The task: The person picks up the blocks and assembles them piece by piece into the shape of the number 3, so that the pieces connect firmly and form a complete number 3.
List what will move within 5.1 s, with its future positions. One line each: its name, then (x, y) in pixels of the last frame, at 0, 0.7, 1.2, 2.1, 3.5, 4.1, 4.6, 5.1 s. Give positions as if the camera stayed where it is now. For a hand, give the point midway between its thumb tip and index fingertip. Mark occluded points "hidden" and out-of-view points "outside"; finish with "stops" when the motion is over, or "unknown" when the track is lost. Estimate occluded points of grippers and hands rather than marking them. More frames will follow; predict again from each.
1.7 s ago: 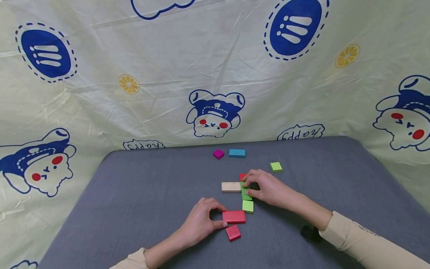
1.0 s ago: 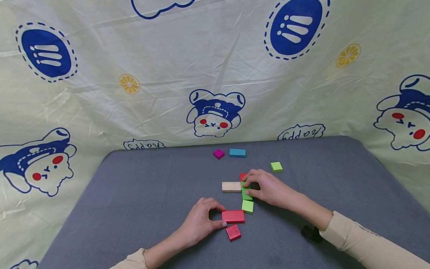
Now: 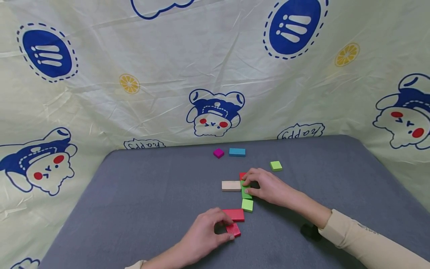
small red square block: (234, 231) (236, 236) (234, 242) (210, 211) (215, 209) stops
left hand: (242, 229) (244, 238) (242, 242) (219, 210) (224, 207) (223, 193) (225, 184) (232, 185)

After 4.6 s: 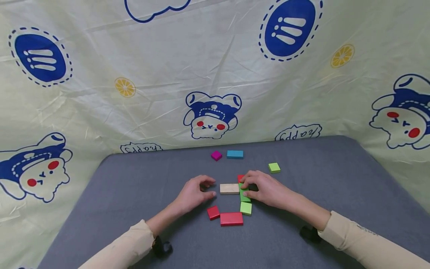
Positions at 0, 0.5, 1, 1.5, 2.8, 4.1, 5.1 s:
light green square block: (274, 167) (274, 167) (274, 167) (274, 167) (275, 169) (263, 170) (247, 168)
right hand: (249, 193) (249, 193) (249, 193) (248, 191) (276, 173) (268, 169) (252, 167)

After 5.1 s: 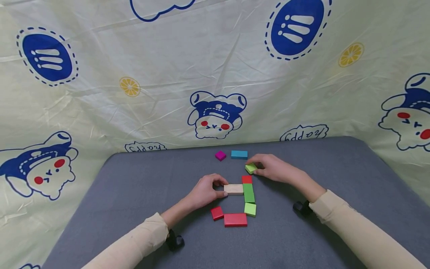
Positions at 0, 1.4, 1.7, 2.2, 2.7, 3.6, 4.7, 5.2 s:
right hand: (256, 168) (253, 167) (252, 167) (252, 169) (251, 169) (254, 178) (254, 192) (255, 192)

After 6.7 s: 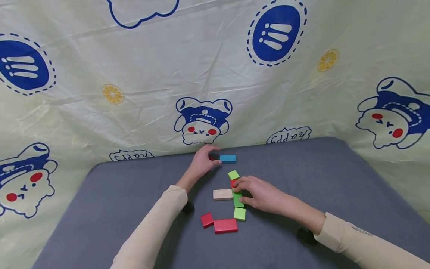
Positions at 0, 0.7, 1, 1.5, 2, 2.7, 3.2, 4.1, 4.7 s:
blue rectangular block: (228, 158) (227, 159) (227, 159) (227, 160) (225, 157) (220, 161) (220, 167) stops
left hand: (228, 155) (229, 158) (230, 158) (229, 159) (227, 156) (222, 162) (222, 167) stops

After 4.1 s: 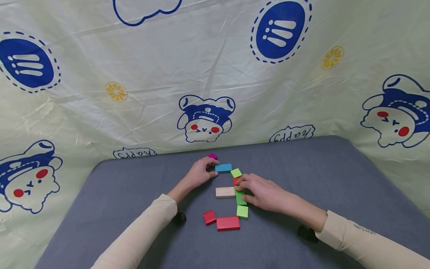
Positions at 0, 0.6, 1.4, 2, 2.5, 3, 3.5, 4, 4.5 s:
magenta square block: (212, 156) (212, 156) (212, 157) (211, 158) (208, 159) (208, 165) (208, 169) (209, 170) hidden
left hand: (226, 168) (227, 167) (218, 157) (218, 157) (215, 159) (215, 164) (215, 168) (216, 170) unknown

